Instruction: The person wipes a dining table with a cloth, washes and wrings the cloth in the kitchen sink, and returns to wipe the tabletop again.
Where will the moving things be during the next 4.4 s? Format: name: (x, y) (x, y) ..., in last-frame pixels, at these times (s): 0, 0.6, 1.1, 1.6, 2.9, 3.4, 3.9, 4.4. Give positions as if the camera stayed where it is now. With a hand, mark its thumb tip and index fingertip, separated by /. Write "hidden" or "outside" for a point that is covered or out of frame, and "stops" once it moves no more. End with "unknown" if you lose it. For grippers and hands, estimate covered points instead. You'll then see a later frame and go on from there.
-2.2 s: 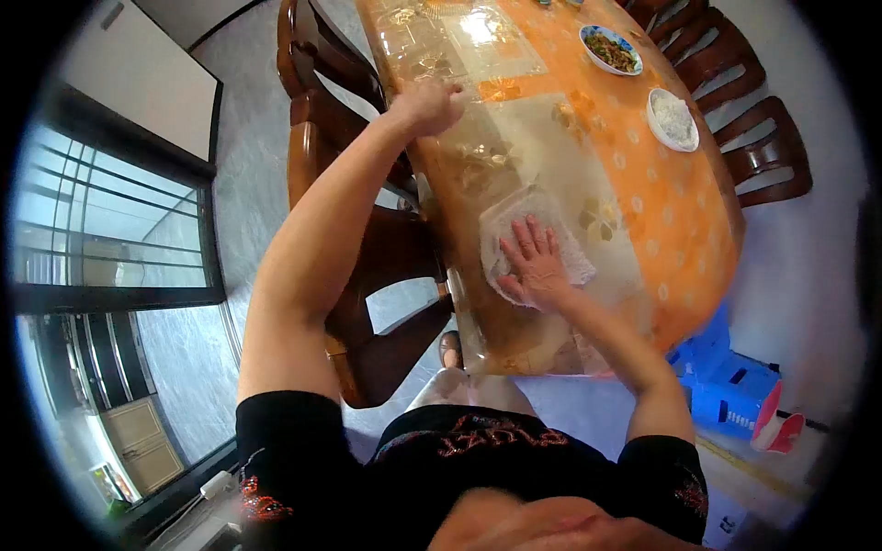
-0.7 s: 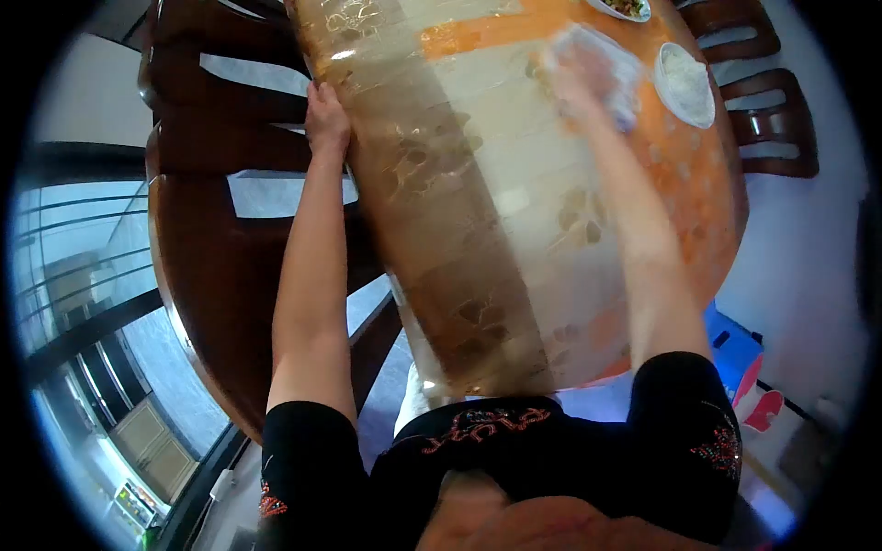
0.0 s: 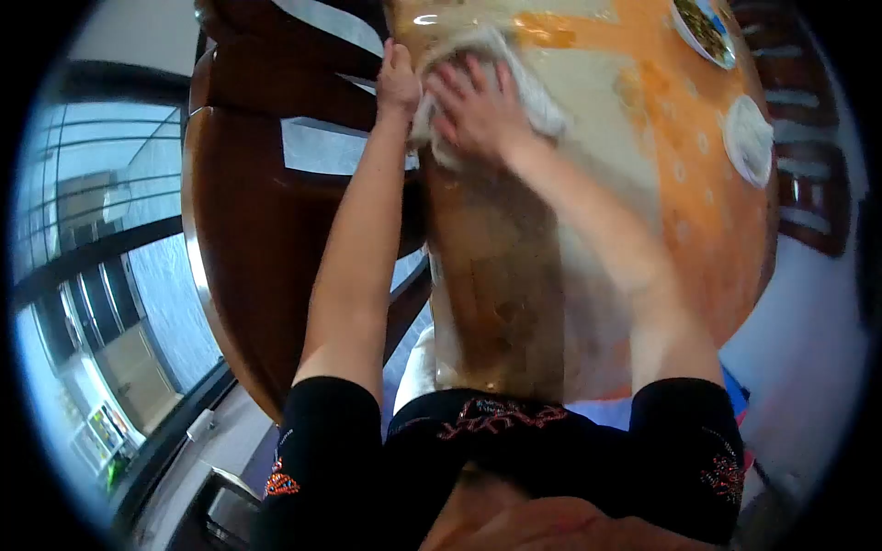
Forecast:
white cleaning cloth: (482, 99) (518, 266) (629, 259) (729, 312) (738, 240) (737, 239) (747, 119) (745, 172)
white bowl of rice: (748, 141) (748, 141) hidden hidden (745, 145) (692, 128) stops
left hand: (391, 47)/(402, 36) (406, 47)/(397, 41) (412, 42)/(401, 34) (405, 54)/(403, 45) (738, 161)/(736, 149) (679, 152)/(678, 141) (597, 215)/(595, 176) (582, 222)/(572, 187)
right hand: (442, 116)/(432, 78) (502, 310)/(494, 272) (587, 250)/(616, 225) (721, 318)/(735, 308) (729, 240)/(742, 220) (729, 241)/(741, 221) (736, 103)/(739, 95) (742, 180)/(746, 154)

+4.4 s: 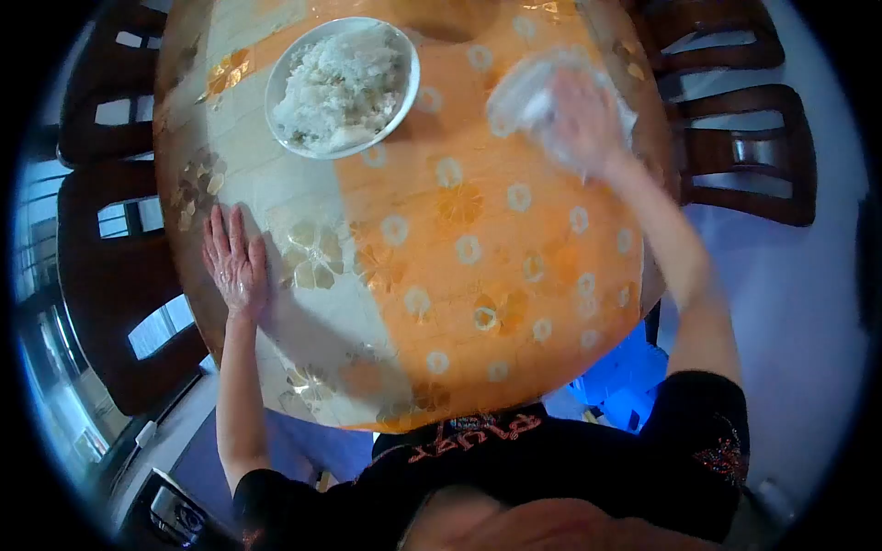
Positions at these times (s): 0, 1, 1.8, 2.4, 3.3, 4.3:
white cleaning cloth: (558, 107) (639, 250) (642, 262) (609, 245) (586, 230) outside
blue plastic stool: (606, 377) (606, 377) (606, 377) (622, 338) (684, 258) (684, 258)
left hand: (256, 239)/(236, 208) (253, 231)/(236, 202) (652, 268)/(664, 244) (631, 251)/(637, 229) (599, 244)/(619, 217) (547, 256)/(522, 238)
right hand: (555, 120)/(553, 80) (638, 269)/(643, 238) (654, 321)/(661, 302) (638, 354)/(636, 355) (697, 248)/(703, 223) (538, 4)/outside

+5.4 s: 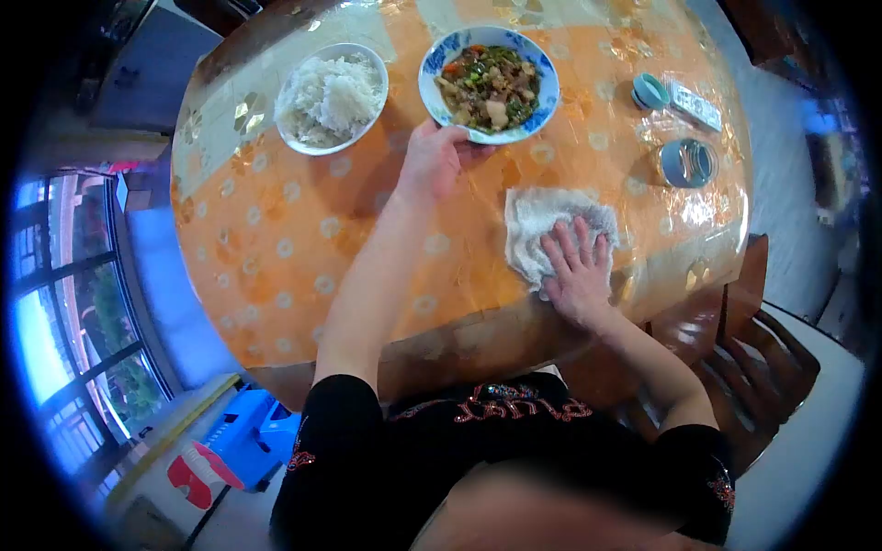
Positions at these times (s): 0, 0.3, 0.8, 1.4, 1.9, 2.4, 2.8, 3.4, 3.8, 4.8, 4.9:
white cleaning cloth: (557, 237) (564, 161) (330, 218) (597, 256) (631, 244) (637, 253) stops
blue patterned bowl of stir-fry: (489, 85) (468, 53) stops
glass jar cup: (685, 163) (685, 163) (685, 163) (685, 163) (685, 163) (684, 157) (638, 169) (259, 367) (232, 482) hidden hidden
small teal lid: (649, 92) (649, 92) (649, 92) (649, 92) (649, 92) (649, 92) (640, 89) (587, 99) (576, 84) hidden hidden
left hand: (465, 128)/(471, 107) (446, 92)/(453, 79) (232, 301)/(218, 284) (233, 300)/(222, 285) (658, 178)/(659, 123) (697, 184)/(684, 129) (640, 203)/(649, 129) (284, 390)/(213, 378) (256, 493)/(175, 498) unknown
right hand: (550, 281)/(547, 239) (557, 185)/(555, 148) (306, 257)/(306, 221) (595, 301)/(598, 267) (646, 292)/(648, 259) (706, 211)/(702, 199) (642, 111)/(652, 73) (578, 127)/(589, 82) (555, 98)/(579, 54) (550, 196)/(572, 121) (551, 207)/(573, 130)

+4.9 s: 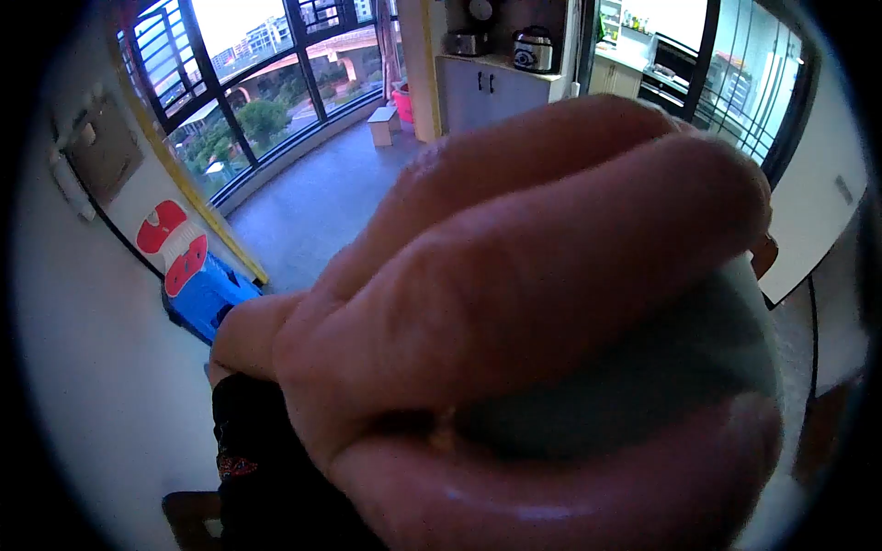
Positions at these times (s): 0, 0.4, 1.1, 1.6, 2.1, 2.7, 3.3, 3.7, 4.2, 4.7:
glass jar cup: (648, 365) (745, 400) (799, 463) hidden hidden (484, 216) (267, 199) (178, 195) (114, 183) (103, 179)
small teal lid: hidden hidden hidden hidden hidden (609, 414) (493, 303) (339, 229) (298, 177) (254, 183)
left hand: (617, 394)/(638, 300) (613, 401)/(660, 288) (613, 432)/(700, 304) (651, 458)/(778, 340) (654, 454)/(802, 310) (453, 304)/(452, 140) (271, 211)/(262, 184) (183, 198)/(175, 190) (119, 180)/(110, 183) (104, 170)/(100, 172)
right hand: (659, 407)/(689, 384) (650, 418)/(685, 395) (635, 432)/(675, 408) (630, 443)/(672, 422) (609, 439)/(655, 421) (594, 428)/(628, 395) (478, 313)/(497, 280) (331, 237)/(338, 213) (292, 181)/(297, 169) (251, 186)/(251, 175)

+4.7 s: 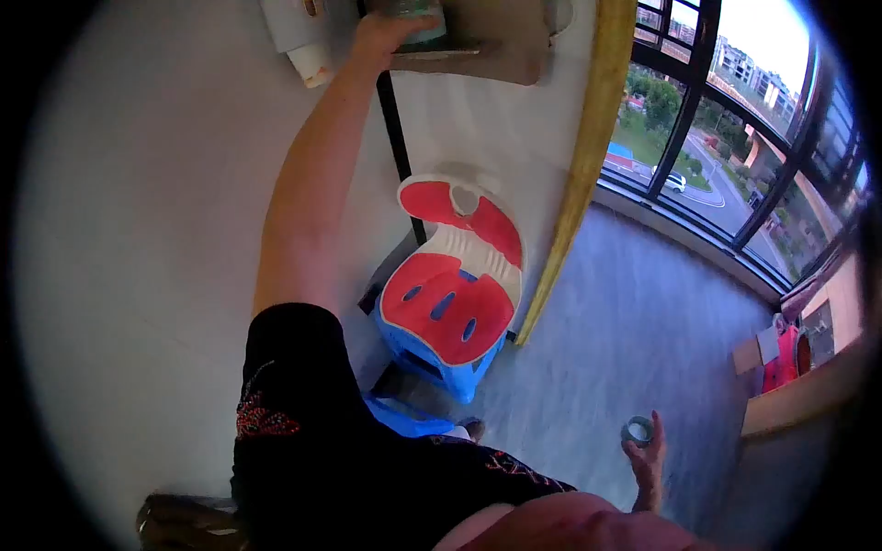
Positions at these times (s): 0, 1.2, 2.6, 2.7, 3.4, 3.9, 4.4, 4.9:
glass jar cup: (416, 21) (443, 20) hidden hidden hidden hidden hidden hidden
small teal lid: (638, 433) (649, 410) (645, 396) (646, 395) (519, 386) (454, 367) (447, 431) (451, 479)
red and white seat support: (452, 269) (452, 269) (452, 269) (452, 269) (452, 269) (452, 269) (462, 275) (422, 325)
left hand: (429, 3)/outside outside outside outside (507, 398)/(519, 361) (466, 373)/(450, 348) (456, 434)/(436, 419) (462, 479)/(437, 476)
right hand: (629, 443)/(655, 412) (638, 416)/(665, 390) (633, 408)/(657, 377) (634, 406)/(658, 375) (517, 397)/(522, 372) (484, 323)/(485, 306) (472, 196)/(475, 182) (381, 256)/(381, 254)

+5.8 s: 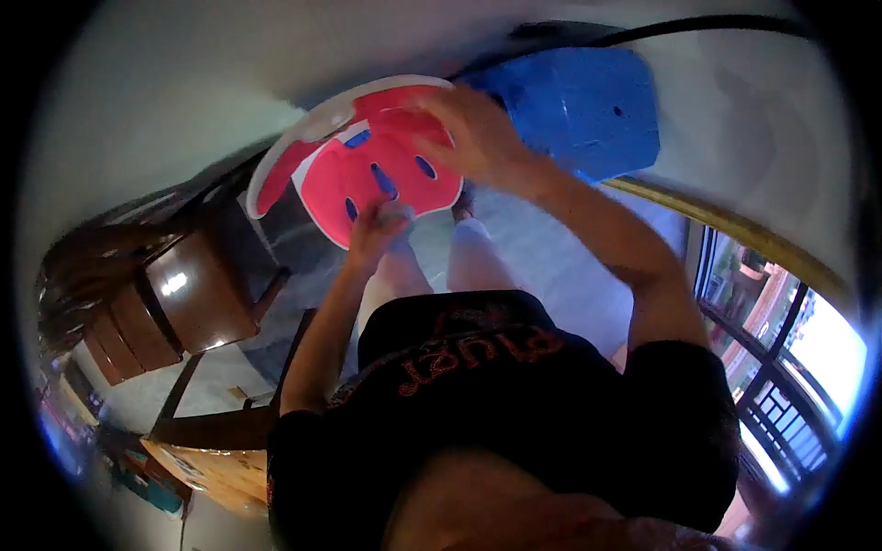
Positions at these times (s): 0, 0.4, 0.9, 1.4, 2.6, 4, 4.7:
white cleaning cloth: hidden hidden hidden hidden (251, 482) (361, 468) (346, 452)
small teal lid: (394, 215) (568, 161) (624, 135) hidden hidden hidden hidden
left hand: (398, 219)/(393, 199) (568, 140)/(568, 138) (451, 230)/(440, 212) (245, 449)/(236, 451) (312, 480)/(318, 488) (329, 493)/(342, 499) (309, 464)/(323, 461)
right hand: (417, 145)/(405, 98) (550, 174)/(569, 131) (608, 136)/(620, 118) (414, 219)/(406, 211) (251, 493)/(251, 496) (357, 504)/(359, 513) (318, 489)/(331, 494)

